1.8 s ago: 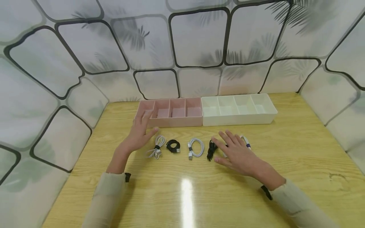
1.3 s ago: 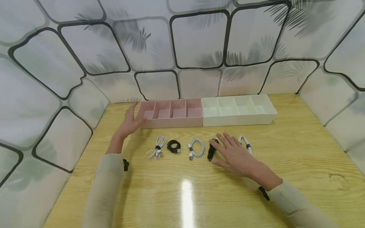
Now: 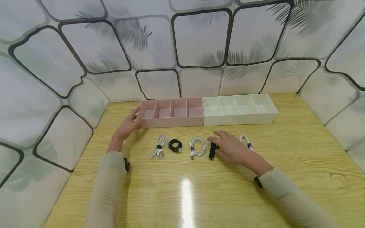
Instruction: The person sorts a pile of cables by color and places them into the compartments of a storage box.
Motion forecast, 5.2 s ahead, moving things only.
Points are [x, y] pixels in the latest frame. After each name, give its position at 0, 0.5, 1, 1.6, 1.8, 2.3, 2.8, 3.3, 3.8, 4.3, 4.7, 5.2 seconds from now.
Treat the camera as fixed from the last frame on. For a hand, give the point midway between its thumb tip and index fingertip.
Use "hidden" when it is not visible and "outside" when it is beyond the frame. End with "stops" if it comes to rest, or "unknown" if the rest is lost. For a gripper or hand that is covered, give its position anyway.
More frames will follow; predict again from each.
black bundled cable: [213, 149] [212, 150] [212, 149] [212, 150] [211, 149] [210, 145] [209, 136] [210, 125] [214, 118] [215, 113] [211, 107] [203, 103]
right hand: [211, 145] [212, 148] [212, 149] [210, 150] [209, 148] [209, 145] [208, 136] [208, 127] [214, 114] [216, 108] [214, 103] [205, 99]

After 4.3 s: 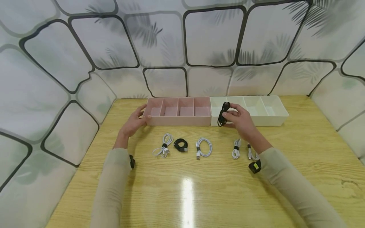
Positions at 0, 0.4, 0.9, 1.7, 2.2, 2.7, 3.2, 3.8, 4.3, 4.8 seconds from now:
black bundled cable: [223, 114] [219, 108] [211, 103] [209, 102] [208, 103] [198, 110] stops
right hand: [225, 108] [222, 103] [213, 99] [210, 98] [209, 99] [208, 101] [212, 100] [213, 99] [211, 101] [204, 109]

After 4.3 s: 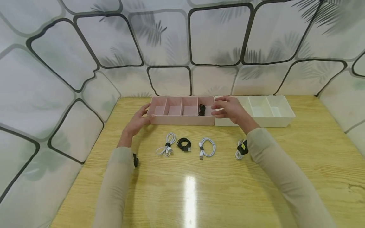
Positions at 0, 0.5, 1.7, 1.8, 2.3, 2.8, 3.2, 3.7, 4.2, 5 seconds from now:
black coiled cable: [184, 144] [184, 144] [184, 144] [184, 144] [184, 144] [184, 145] [184, 145] [184, 146] [184, 141] [188, 132]
right hand: [215, 101] [208, 109] [189, 130] [188, 131] [184, 135] [185, 140] [186, 142] [185, 141] [186, 137] [191, 128]

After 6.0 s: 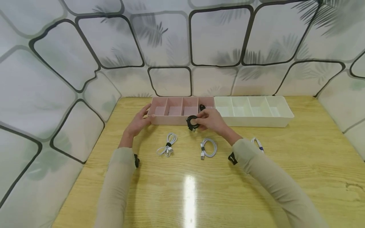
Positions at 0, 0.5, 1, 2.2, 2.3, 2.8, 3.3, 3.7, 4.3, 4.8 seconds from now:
black coiled cable: [193, 123] [192, 120] [195, 114] [192, 105] [192, 105] [189, 114] stops
right hand: [195, 119] [194, 116] [198, 111] [195, 103] [195, 102] [196, 103] [199, 102] [203, 103] [213, 101] [220, 104]

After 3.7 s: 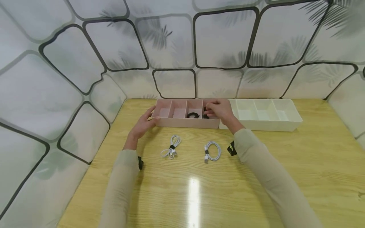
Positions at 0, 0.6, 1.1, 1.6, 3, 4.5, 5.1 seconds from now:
right hand: [207, 105] [218, 104] [225, 106] [229, 113] [260, 137] [263, 150] [263, 148]

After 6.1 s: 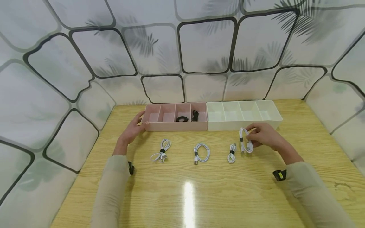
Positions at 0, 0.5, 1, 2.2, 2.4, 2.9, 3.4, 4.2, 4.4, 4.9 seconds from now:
white cable with two dark ties: [245, 141] [239, 129] [233, 122] [223, 111] [223, 111] [220, 110] [212, 117] stops
right hand: [245, 134] [241, 122] [237, 116] [227, 106] [227, 105] [224, 105] [223, 107] [225, 106] [227, 106] [234, 105]

